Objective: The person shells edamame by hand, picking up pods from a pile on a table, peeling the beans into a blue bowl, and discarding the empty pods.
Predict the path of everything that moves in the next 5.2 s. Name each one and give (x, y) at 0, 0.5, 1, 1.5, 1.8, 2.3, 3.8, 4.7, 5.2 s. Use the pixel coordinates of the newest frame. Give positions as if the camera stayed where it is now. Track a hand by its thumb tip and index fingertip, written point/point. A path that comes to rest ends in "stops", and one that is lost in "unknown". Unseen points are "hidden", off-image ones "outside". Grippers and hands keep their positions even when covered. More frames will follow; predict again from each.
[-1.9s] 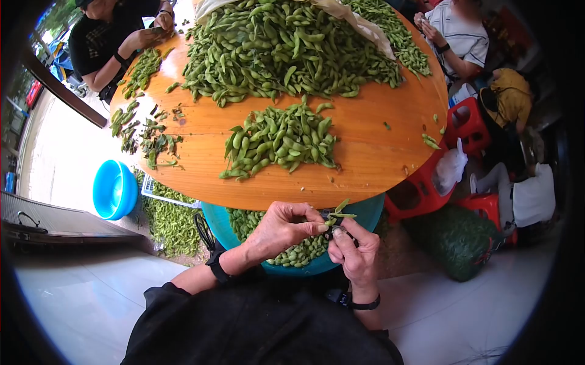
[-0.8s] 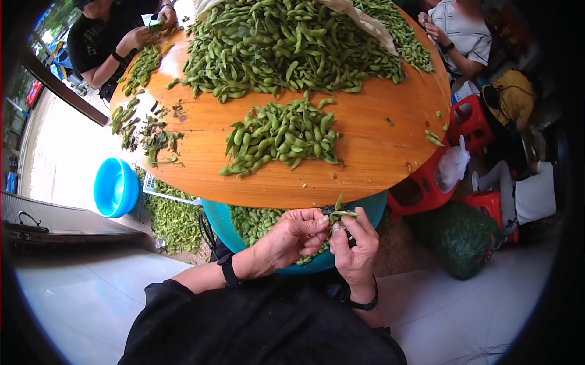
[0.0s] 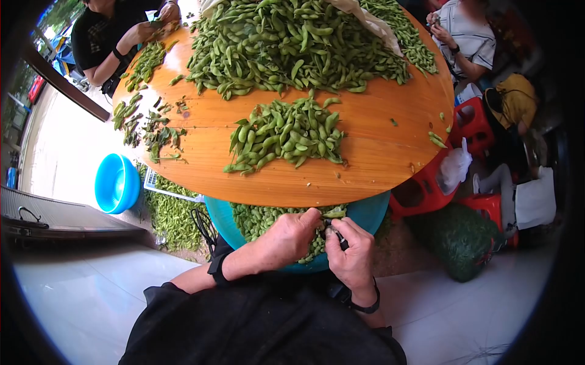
small black shelling tool: (333, 226) (328, 227) (425, 234) (392, 220) (337, 205) (330, 218) (424, 231) (323, 203) (327, 212)
green edamame pod: (335, 214) (330, 211) (417, 225) hidden hidden hidden hidden hidden hidden
green edamame pod: hidden hidden hidden hidden (329, 208) (327, 228) (405, 223) hidden hidden
green edamame pod: hidden hidden hidden hidden hidden hidden hidden (320, 201) (325, 216)
left hand: (312, 226)/(315, 220) (316, 228)/(322, 220) (303, 231)/(309, 226) (299, 149)/(300, 144) (318, 219)/(317, 212) (313, 231)/(311, 233) (305, 178)/(309, 159) (309, 209)/(310, 203) (316, 217)/(315, 211)
right hand: (331, 232)/(331, 224) (325, 231)/(325, 221) (427, 237)/(431, 228) (391, 225)/(391, 215) (341, 216)/(331, 201) (338, 228)/(330, 220) (425, 230)/(431, 219) (331, 209)/(320, 202) (334, 219)/(326, 213)

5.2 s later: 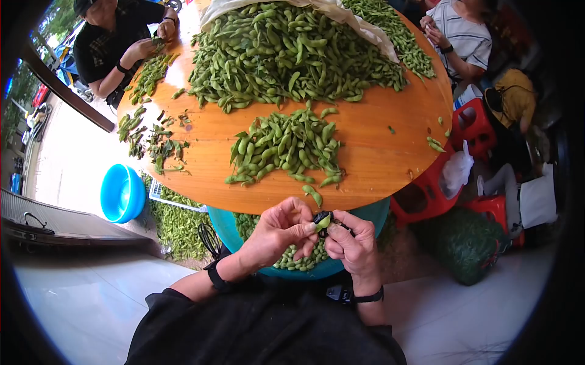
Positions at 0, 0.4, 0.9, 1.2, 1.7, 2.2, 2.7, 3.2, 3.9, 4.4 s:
small black shelling tool: (324, 220) (330, 231) (328, 232) (324, 231) (338, 230) (325, 227) (327, 228) (327, 234) (416, 237) (357, 217)
green edamame pod: (322, 224) (320, 231) (316, 226) (318, 232) (325, 230) (325, 228) (322, 230) (316, 232) (412, 224) hidden
green edamame pod: (314, 194) (314, 194) (314, 194) (314, 194) (314, 194) (314, 194) (314, 194) (314, 194) (314, 194) (328, 202)
left hand: (313, 225)/(312, 219) (319, 240)/(320, 216) (310, 224)/(317, 222) (316, 233)/(321, 219) (317, 233)/(320, 242) (314, 232)/(313, 237) (312, 234)/(312, 244) (314, 239)/(308, 237) (302, 234)/(317, 227) (314, 206)/(322, 200)
right hand: (331, 226)/(323, 221) (324, 239)/(323, 232) (323, 237)/(324, 230) (324, 238)/(324, 227) (334, 234)/(333, 228) (329, 238)/(321, 230) (325, 236)/(322, 230) (323, 243)/(322, 234) (416, 238)/(418, 229) (358, 227)/(356, 216)

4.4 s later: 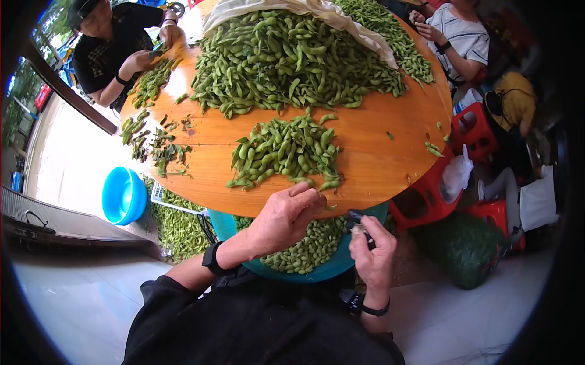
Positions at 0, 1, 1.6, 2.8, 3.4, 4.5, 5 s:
small black shelling tool: (355, 221) (332, 229) (327, 232) (351, 229) (325, 237) (429, 243) (331, 219)
green edamame pod: (325, 206) (327, 234) (318, 233) (343, 239) (318, 244) hidden hidden
green edamame pod: (330, 184) (330, 184) (330, 184) (330, 184) (330, 184) (334, 185) (331, 216)
left hand: (312, 210)/(320, 204) (322, 236)/(321, 241) (316, 235)/(309, 237) (302, 236)/(298, 236) (310, 248)/(307, 249) (321, 193)/(325, 185) (321, 223)/(317, 221)
right hand: (355, 231)/(353, 220) (332, 238)/(330, 232) (325, 240)/(321, 234) (347, 238)/(347, 227) (321, 247)/(326, 233) (427, 243)/(432, 235) (337, 228)/(327, 219)

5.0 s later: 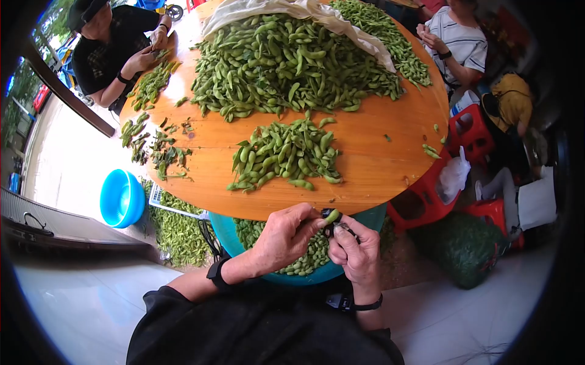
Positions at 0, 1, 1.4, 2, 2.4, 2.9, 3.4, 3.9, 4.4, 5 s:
small black shelling tool: (332, 221) (325, 239) (326, 238) (322, 231) (320, 231) (321, 237) (315, 237) (396, 244) (388, 231) (324, 228)
green edamame pod: (331, 217) (318, 238) (316, 236) (312, 231) (310, 231) (315, 239) (312, 243) (381, 243) hidden hidden
green edamame pod: (333, 180) (333, 180) (333, 180) (333, 180) (333, 180) (333, 180) (333, 180) (333, 180) (336, 179) (317, 233)
left hand: (322, 224)/(318, 223) (321, 244)/(312, 230) (312, 242)/(316, 230) (307, 236)/(327, 223) (311, 239)/(327, 224) (313, 244)/(311, 230) (309, 249)/(312, 241) (318, 246)/(322, 238) (330, 193)/(330, 183) (311, 235)/(307, 231)
right hand: (338, 229)/(327, 220) (322, 248)/(321, 239) (323, 247)/(323, 237) (321, 241)/(321, 230) (319, 242)/(320, 231) (325, 246)/(324, 234) (317, 246)/(319, 236) (394, 245)/(395, 237) (385, 234)/(386, 226) (328, 237)/(320, 225)

